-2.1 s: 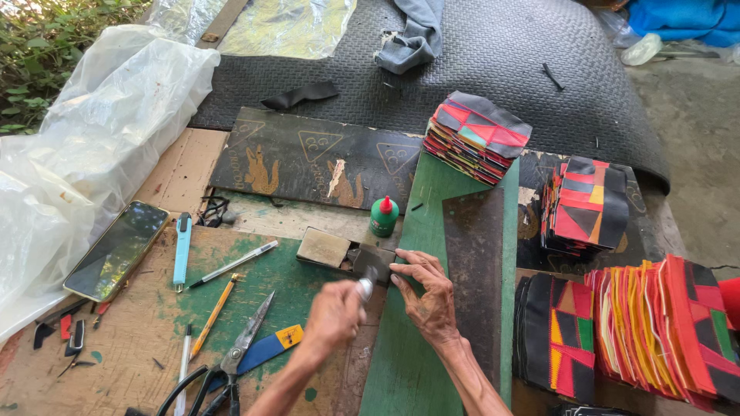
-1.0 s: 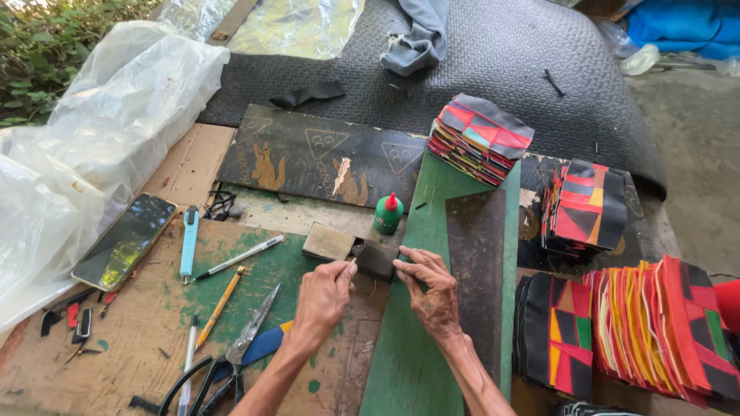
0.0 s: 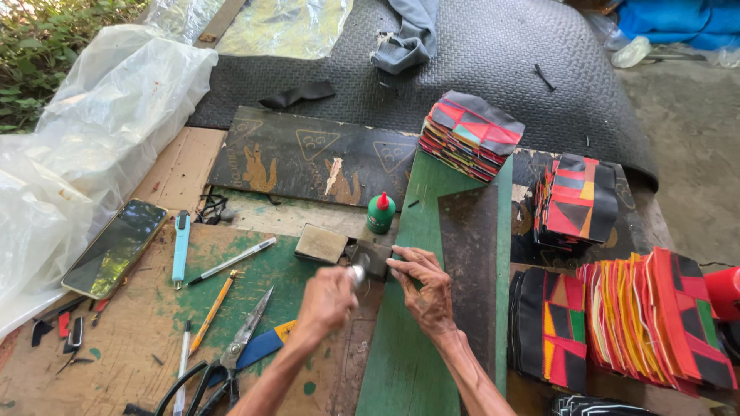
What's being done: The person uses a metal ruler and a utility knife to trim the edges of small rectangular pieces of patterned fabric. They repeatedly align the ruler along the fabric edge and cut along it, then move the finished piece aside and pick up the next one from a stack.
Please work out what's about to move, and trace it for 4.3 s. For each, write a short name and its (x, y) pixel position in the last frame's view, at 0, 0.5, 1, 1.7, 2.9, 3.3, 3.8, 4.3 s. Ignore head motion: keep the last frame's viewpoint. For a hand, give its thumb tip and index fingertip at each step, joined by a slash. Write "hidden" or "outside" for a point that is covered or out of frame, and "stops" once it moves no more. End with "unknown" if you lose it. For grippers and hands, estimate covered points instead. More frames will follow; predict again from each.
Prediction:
silver utility knife: (355, 277) (360, 287) (351, 271) (320, 320) (333, 406) (320, 382) (320, 394) outside
dark metal saw-blade ruler: (472, 268) (472, 268) (472, 268) (472, 268) (472, 268) (472, 268) (472, 268) (442, 320)
colorful patchwork fabric piece: hidden hidden hidden outside (435, 324) (376, 379) (377, 378) (368, 378)
left hand: (354, 272)/(354, 292) (355, 275)/(362, 288) (352, 281)/(349, 283) (328, 324)/(316, 323) (362, 413)/(356, 391) (347, 397)/(339, 378) (344, 399)/(331, 377) outside
right hand: (395, 273)/(389, 261) (396, 273)/(390, 261) (397, 275)/(391, 262) (424, 277)/(418, 263) (475, 367)/(489, 336) outside/(402, 403) outside/(522, 408) outside/(455, 411)

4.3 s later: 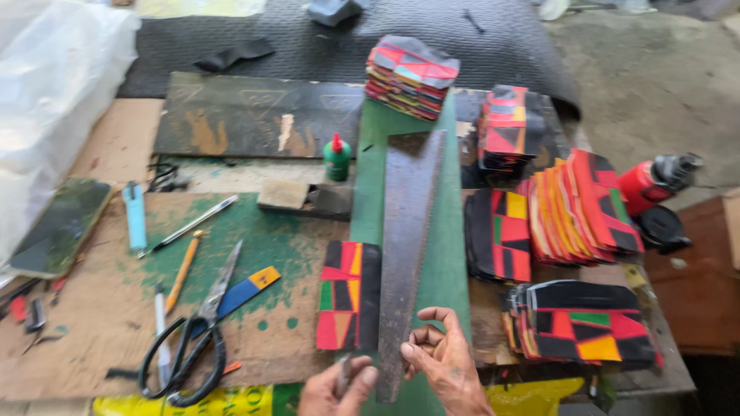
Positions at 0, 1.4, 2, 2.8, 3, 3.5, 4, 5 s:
silver utility knife: (343, 377) (344, 410) (345, 406) (345, 403) (344, 405) (299, 403) (328, 397) outside
dark metal saw-blade ruler: (405, 248) (390, 245) stops
left hand: (371, 372)/(368, 359) (365, 405)/(361, 408) (364, 402)/(364, 409) (362, 400)/(364, 404) (362, 401)/(363, 403) (314, 398)/(304, 372) outside/(332, 383) outside/(349, 385)
right hand: (404, 347)/(420, 315) (374, 299)/(371, 268) (374, 299)/(371, 267) (371, 336)/(366, 268) (369, 337)/(366, 267) (371, 335)/(367, 266) (365, 335)/(366, 271) (365, 337)/(368, 273)

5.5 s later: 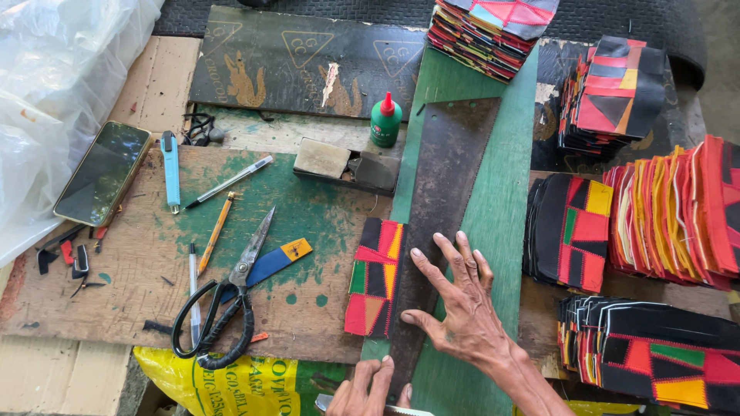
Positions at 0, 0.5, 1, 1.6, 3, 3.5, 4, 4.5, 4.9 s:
silver utility knife: (387, 409) (341, 397) (365, 402) (361, 306) (381, 302) (385, 310) (382, 377) (379, 388) (362, 331)
left hand: (400, 395)/(385, 362) (367, 393)/(359, 349) (369, 385)/(368, 377) (386, 274)/(390, 262) (403, 263)/(399, 253) (406, 273)/(402, 259) (396, 341)/(394, 323) (392, 351)/(391, 338) (384, 304)/(383, 281)

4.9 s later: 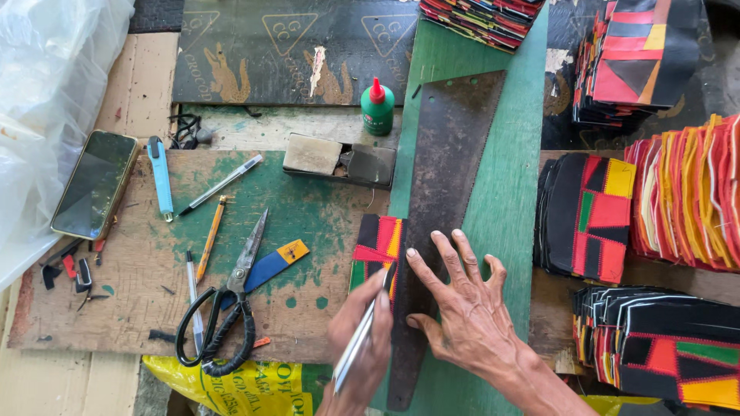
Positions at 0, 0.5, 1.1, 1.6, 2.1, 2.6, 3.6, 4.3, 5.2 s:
silver utility knife: (361, 333) (370, 316) (383, 306) (388, 313) (387, 375) (384, 393) (380, 318) (396, 385) (407, 414)
left hand: (383, 303)/(382, 279) (392, 275)/(387, 254) (403, 267)/(399, 254) (408, 276)/(405, 261) (402, 332)/(400, 313) (398, 354)/(395, 339) (402, 275)/(396, 255) (386, 366)/(386, 335) (422, 385)/(398, 358)
right hand: (415, 322)/(409, 249) (415, 324)/(408, 248) (419, 322)/(409, 248) (419, 321)/(411, 247) (420, 321)/(412, 249) (418, 323)/(412, 249) (421, 325)/(411, 249) (417, 313)/(412, 258) (424, 295)/(418, 256)

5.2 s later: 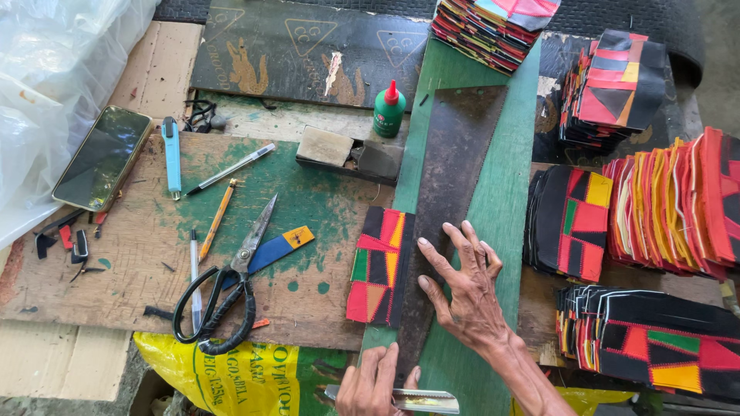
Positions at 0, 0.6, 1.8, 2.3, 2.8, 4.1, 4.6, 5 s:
silver utility knife: (399, 400) (401, 401) (400, 401) (399, 400) (399, 401) (372, 297) (384, 296) (392, 290)
left hand: (413, 372)/(392, 345) (415, 373)/(394, 346) (414, 373)/(395, 347) (411, 373)/(395, 348) (412, 373)/(393, 347) (395, 262)/(394, 244) (404, 261)/(398, 244) (409, 255)/(406, 241)
right hand: (423, 281)/(420, 244) (424, 282)/(421, 243) (425, 283)/(422, 244) (424, 282)/(421, 242) (411, 306)/(420, 240) (414, 304)/(417, 234) stops

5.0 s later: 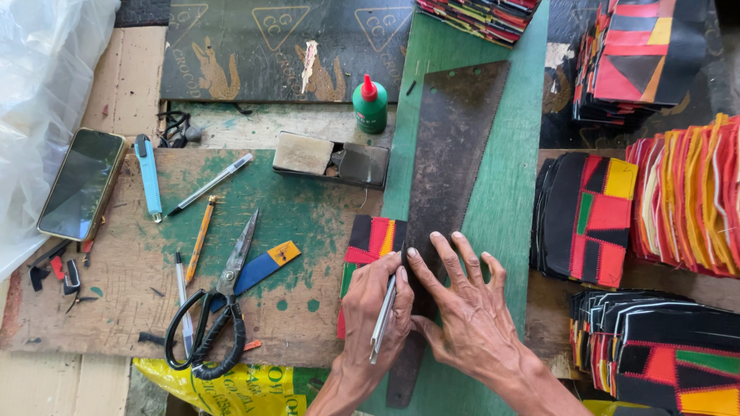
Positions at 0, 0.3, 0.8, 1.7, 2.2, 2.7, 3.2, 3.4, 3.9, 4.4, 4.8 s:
silver utility knife: (383, 315) (384, 314) (384, 379) (358, 383) (372, 319) (384, 311) (390, 319) (391, 323) (387, 398) (385, 400) (367, 319)
left hand: (401, 275)/(397, 258) (405, 273)/(401, 259) (402, 327)/(397, 308) (382, 339)/(378, 315) (395, 281)/(390, 261) (404, 273)/(400, 257) (409, 282)/(405, 267) (409, 284)/(406, 270) (402, 354)/(398, 337) (396, 359)/(395, 342) (390, 279)/(388, 260)

